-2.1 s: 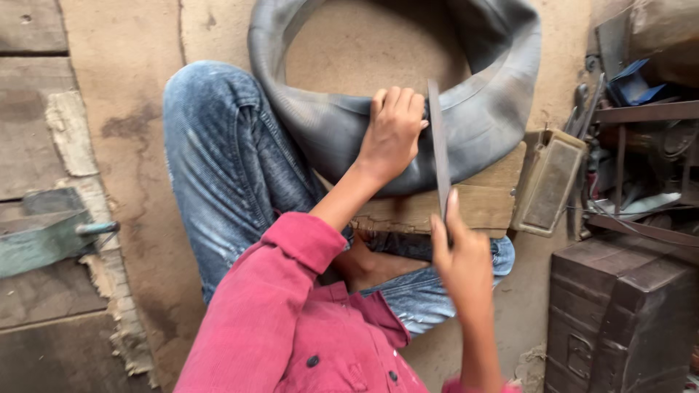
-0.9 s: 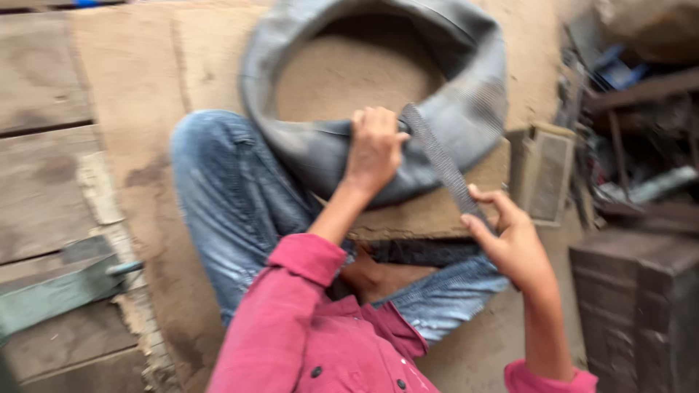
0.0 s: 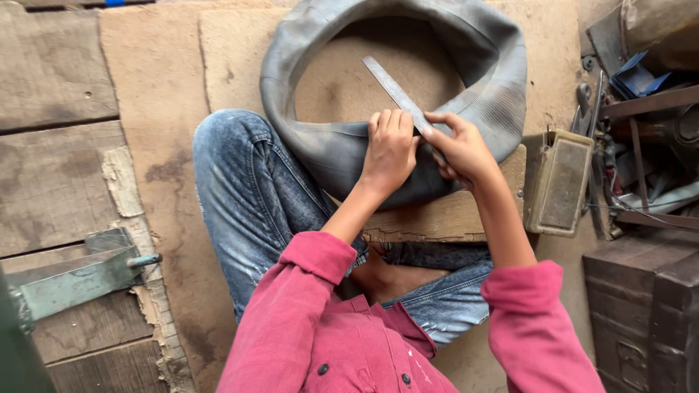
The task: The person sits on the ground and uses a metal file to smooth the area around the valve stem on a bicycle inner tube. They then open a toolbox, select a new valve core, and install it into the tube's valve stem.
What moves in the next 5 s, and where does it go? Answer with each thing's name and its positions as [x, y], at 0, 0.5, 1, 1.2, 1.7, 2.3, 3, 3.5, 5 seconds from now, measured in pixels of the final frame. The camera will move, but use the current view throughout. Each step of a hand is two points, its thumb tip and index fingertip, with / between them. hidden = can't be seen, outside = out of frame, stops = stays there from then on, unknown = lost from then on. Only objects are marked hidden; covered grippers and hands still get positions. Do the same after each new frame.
gray rubber inner tube: [481, 118] [463, 132] [461, 135] [464, 123] [459, 134] [454, 119] [456, 127] [453, 135] [491, 113]
long metal file: [406, 107] [434, 138] [445, 169] [422, 111] [426, 135] [427, 136] [417, 99] [427, 159] [450, 78]
left hand: [417, 140]/[412, 126] [420, 139]/[415, 127] [408, 138]/[407, 125] [408, 137]/[407, 129] [409, 134]/[408, 127] [402, 138]/[407, 125] [400, 133]/[397, 129] [404, 137]/[397, 135] [411, 146]/[409, 141]
right hand: [429, 136]/[427, 124] [463, 182]/[456, 166] [468, 220]/[468, 197] [440, 159]/[441, 146] [440, 189]/[446, 174] [432, 193]/[444, 173] [415, 150]/[428, 133] [430, 213]/[441, 192] [448, 126]/[455, 116]

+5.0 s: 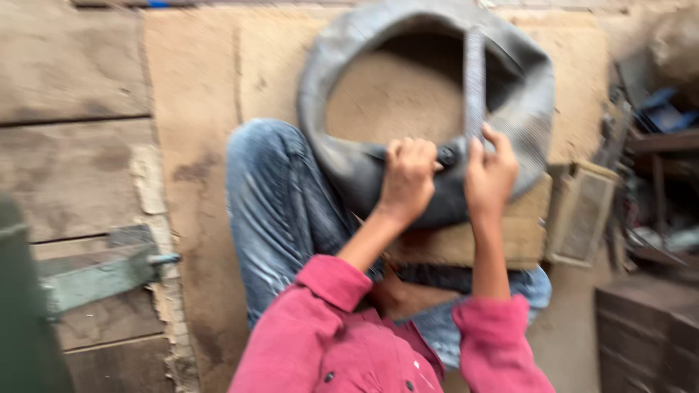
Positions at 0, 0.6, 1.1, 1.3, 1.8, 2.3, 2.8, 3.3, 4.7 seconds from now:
gray rubber inner tube: [513, 133] [491, 130] [474, 145] [487, 125] [473, 151] [472, 158] [500, 135] [482, 151] [480, 161]
long metal file: [474, 96] [451, 94] [440, 148] [423, 87] [442, 147] [441, 184] [454, 98] [437, 111] [451, 197]
left hand: [432, 160]/[431, 156] [424, 151]/[422, 151] [423, 144]/[420, 136] [422, 142]/[419, 134] [421, 146]/[420, 142] [420, 151]/[417, 147] [422, 154]/[416, 147] [425, 154]/[421, 151] [424, 154]/[419, 153]
right hand: [469, 143]/[477, 133] [453, 134]/[461, 122] [437, 204]/[453, 187] [432, 129]/[443, 119] [448, 205]/[456, 193] [442, 238]/[454, 221] [455, 133]/[464, 119] [441, 173]/[449, 160] [451, 255]/[464, 235]

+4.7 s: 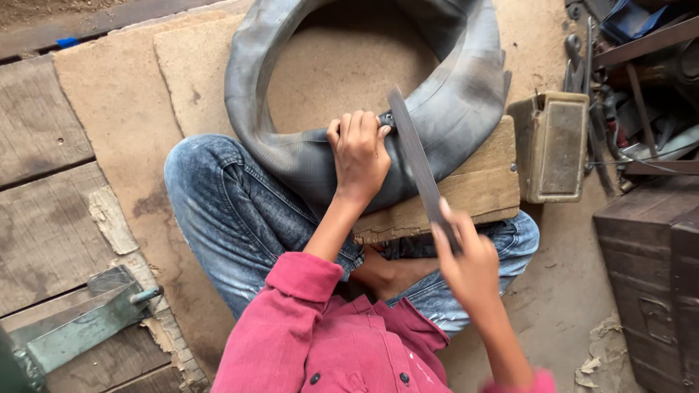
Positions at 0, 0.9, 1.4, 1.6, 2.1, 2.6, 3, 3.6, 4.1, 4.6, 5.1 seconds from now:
gray rubber inner tube: [442, 122] [427, 127] [450, 102] [438, 117] [426, 114] [430, 115] [427, 119] [434, 121] [436, 117] [437, 121] [439, 146]
long metal file: [419, 166] [455, 153] [387, 70] [413, 141] [405, 145] [409, 122] [392, 112] [395, 123] [416, 137] [408, 130] [458, 203]
left hand: [385, 127]/[379, 127] [386, 123]/[377, 122] [385, 123]/[378, 120] [381, 118]/[375, 116] [380, 116]/[370, 116] [394, 125]/[377, 105] [382, 122]/[371, 113] [385, 129]/[374, 118] [387, 125]/[372, 110] [393, 128]/[367, 114] [412, 166]/[392, 149]
right hand: [431, 225]/[440, 202] [468, 232]/[479, 200] [402, 100]/[408, 88] [428, 192]/[433, 174] [425, 231]/[430, 196] [434, 208]/[441, 166] [425, 195]/[423, 157] [440, 192]/[431, 159] [452, 207]/[451, 186] [435, 177]/[443, 155] [465, 262]/[455, 262]

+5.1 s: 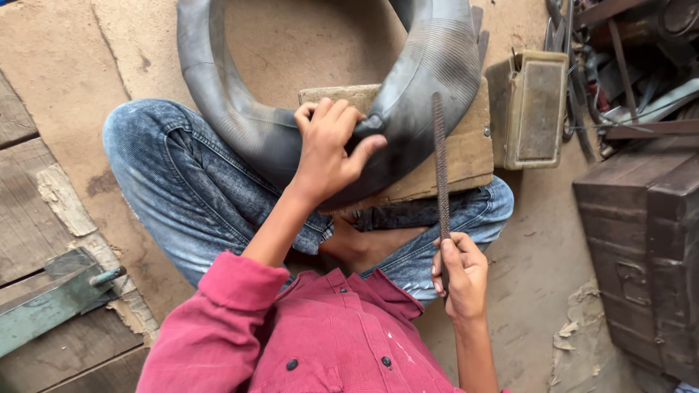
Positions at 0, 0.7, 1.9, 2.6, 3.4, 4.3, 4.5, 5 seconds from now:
gray rubber inner tube: [415, 120] [403, 117] [406, 94] [447, 114] [407, 115] [404, 115] [403, 113] [407, 118]
long metal file: [441, 180] [506, 111] [456, 159] [497, 134] [377, 132] [380, 144] [364, 104] [372, 129]
left hand: [386, 143]/[364, 125] [375, 186]/[326, 128] [399, 124]/[353, 102] [407, 185]/[388, 143] [337, 124]/[339, 99] [345, 119]/[333, 91] stops
right hand: [448, 242]/[438, 242] [462, 222]/[462, 216] [458, 210]/[448, 224] [481, 196]/[464, 210] [388, 200]/[391, 171] [398, 205]/[401, 171] [381, 170]/[385, 136] [391, 195]/[395, 157]

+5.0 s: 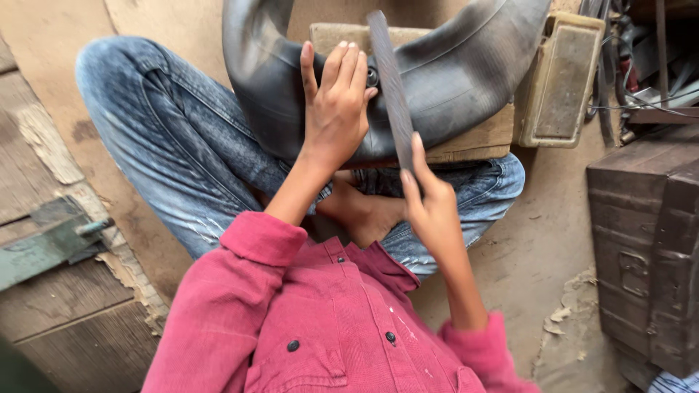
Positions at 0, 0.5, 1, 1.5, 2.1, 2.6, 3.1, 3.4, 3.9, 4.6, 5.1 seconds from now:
gray rubber inner tube: [437, 93] [438, 90] [439, 90] [435, 87] [436, 91] [422, 99] [437, 89] [435, 92] [441, 88] [443, 95] [455, 85]
long metal file: [396, 100] [413, 153] [398, 92] [393, 72] [394, 87] [451, 83] [399, 83] [399, 108] [401, 83] [403, 125] [415, 135]
left hand: [371, 88]/[360, 54] [374, 87]/[361, 52] [372, 86]/[362, 52] [374, 84]/[363, 54] [375, 88]/[365, 57] [380, 87]/[368, 63] [379, 83]/[369, 63] [378, 81]/[368, 61] [379, 80]/[371, 62] [380, 85]/[375, 70] [385, 88]/[381, 65]
right hand: [406, 176]/[416, 136] [423, 220]/[432, 182] [407, 168]/[417, 131] [407, 147]/[413, 112] [409, 165]/[415, 128] [451, 169]/[466, 125] [401, 146]/[414, 110] [393, 186]/[409, 152] [396, 163]/[407, 132] [395, 195]/[409, 164] [410, 204]/[422, 173]

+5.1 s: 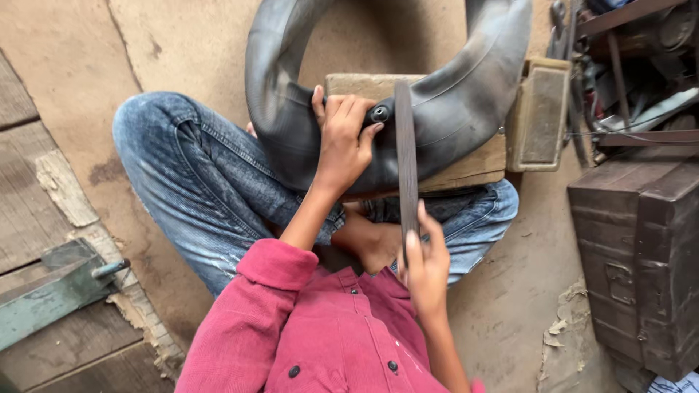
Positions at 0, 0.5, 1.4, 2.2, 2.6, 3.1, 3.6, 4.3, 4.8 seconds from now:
gray rubber inner tube: [439, 122] [436, 122] [439, 117] [434, 115] [457, 98] [457, 110] [432, 115] [434, 112] [446, 102]
long metal file: [407, 166] [393, 100] [397, 111] [388, 103] [393, 69] [401, 63] [391, 89] [383, 80] [384, 59]
right hand: [410, 228]/[417, 199] [405, 169]/[408, 142] [426, 179]/[425, 151] [421, 163]/[414, 136] [411, 115]/[406, 93] [408, 112]/[410, 92] [395, 151]/[400, 126] [394, 143]/[396, 118] [396, 119]/[397, 93]

